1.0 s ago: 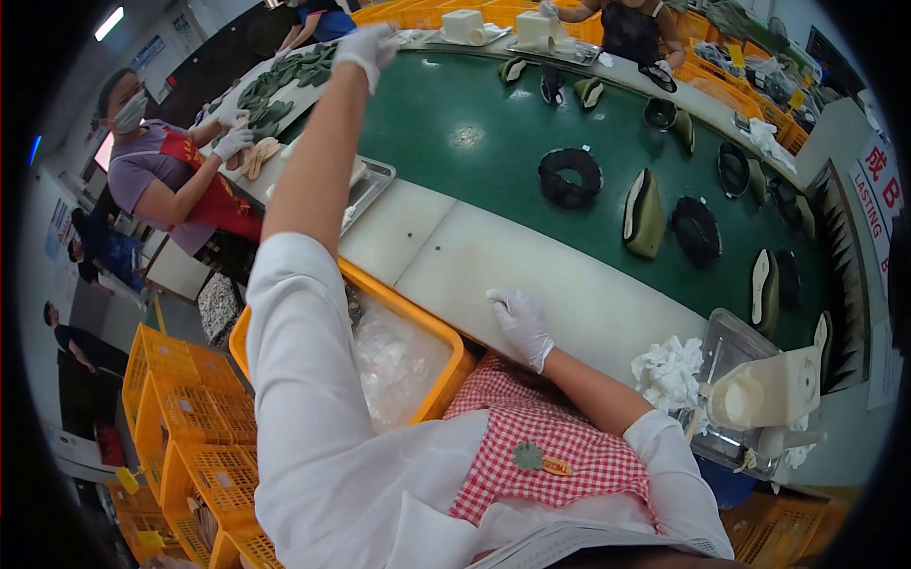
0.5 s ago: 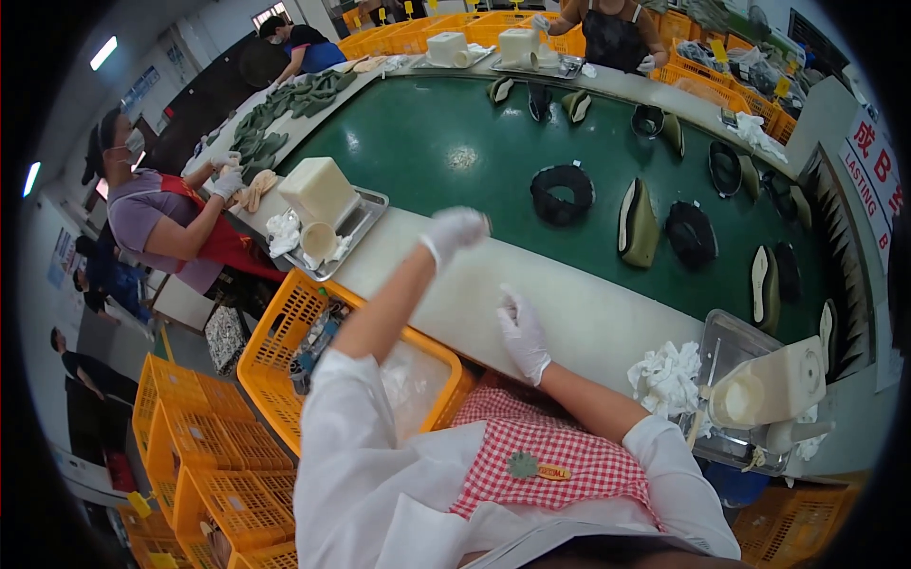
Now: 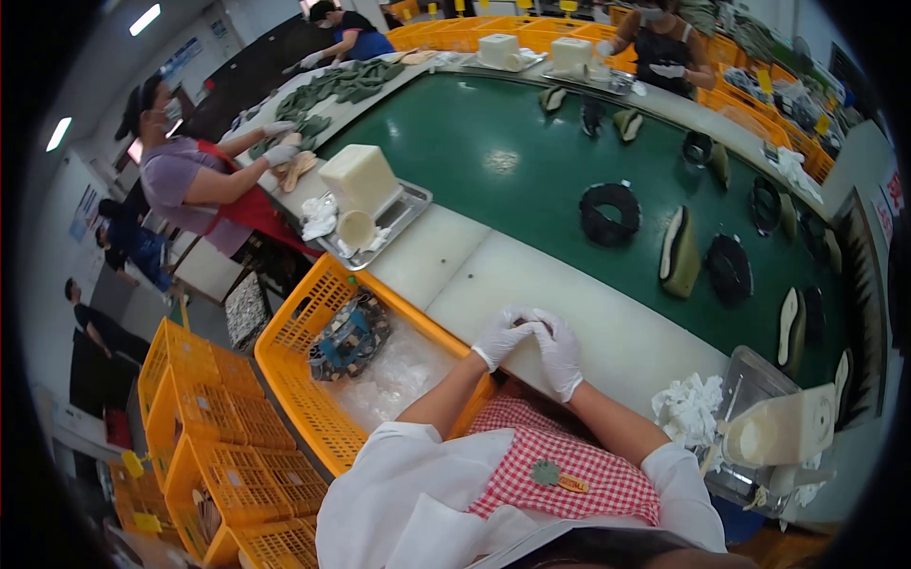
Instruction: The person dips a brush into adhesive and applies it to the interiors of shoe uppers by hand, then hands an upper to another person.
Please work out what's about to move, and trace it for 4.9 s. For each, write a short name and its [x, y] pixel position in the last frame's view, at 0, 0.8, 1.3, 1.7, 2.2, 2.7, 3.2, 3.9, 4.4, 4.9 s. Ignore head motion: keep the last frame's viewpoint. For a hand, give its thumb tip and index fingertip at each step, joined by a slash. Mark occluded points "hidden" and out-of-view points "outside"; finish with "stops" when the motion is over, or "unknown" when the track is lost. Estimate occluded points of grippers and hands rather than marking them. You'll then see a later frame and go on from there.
thin strand of dried glue: hidden hidden hidden hidden hidden [532, 324] [517, 345] [496, 341] hidden hidden
left hand: [534, 325]/[532, 322] [527, 323]/[528, 323] [382, 249]/[383, 229] [473, 289]/[476, 264] [529, 338]/[537, 318] [521, 335]/[522, 334] [488, 367]/[497, 368] [432, 366]/[446, 359] [371, 298]/[383, 277] [499, 315]/[496, 321]
right hand: [536, 324]/[537, 313] [534, 328]/[537, 325] [533, 325]/[534, 327] [526, 326]/[529, 328] [531, 327]/[532, 328] [540, 322]/[542, 324] [536, 323]/[541, 324] [535, 325]/[540, 325] [507, 317]/[507, 312] [532, 345]/[534, 337]

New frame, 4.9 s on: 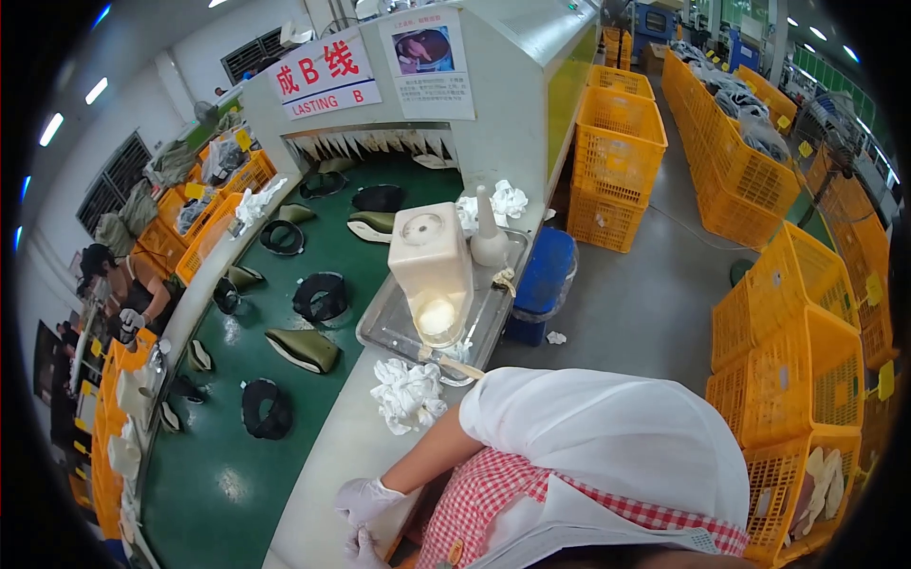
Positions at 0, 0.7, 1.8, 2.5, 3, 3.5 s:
blue trash bin lid: [545, 270] [545, 270] [545, 270] hidden hidden [542, 243]
left hand: [347, 535]/[357, 536] [369, 527]/[364, 518] [371, 503]/[372, 500] [385, 488]/[381, 489] [377, 505]/[376, 504] [374, 501]/[372, 499]
right hand: [360, 522]/[355, 518] [364, 420]/[363, 410] [583, 317]/[581, 316] [564, 324]/[557, 315] [558, 306]/[553, 311] [552, 272]/[549, 268]

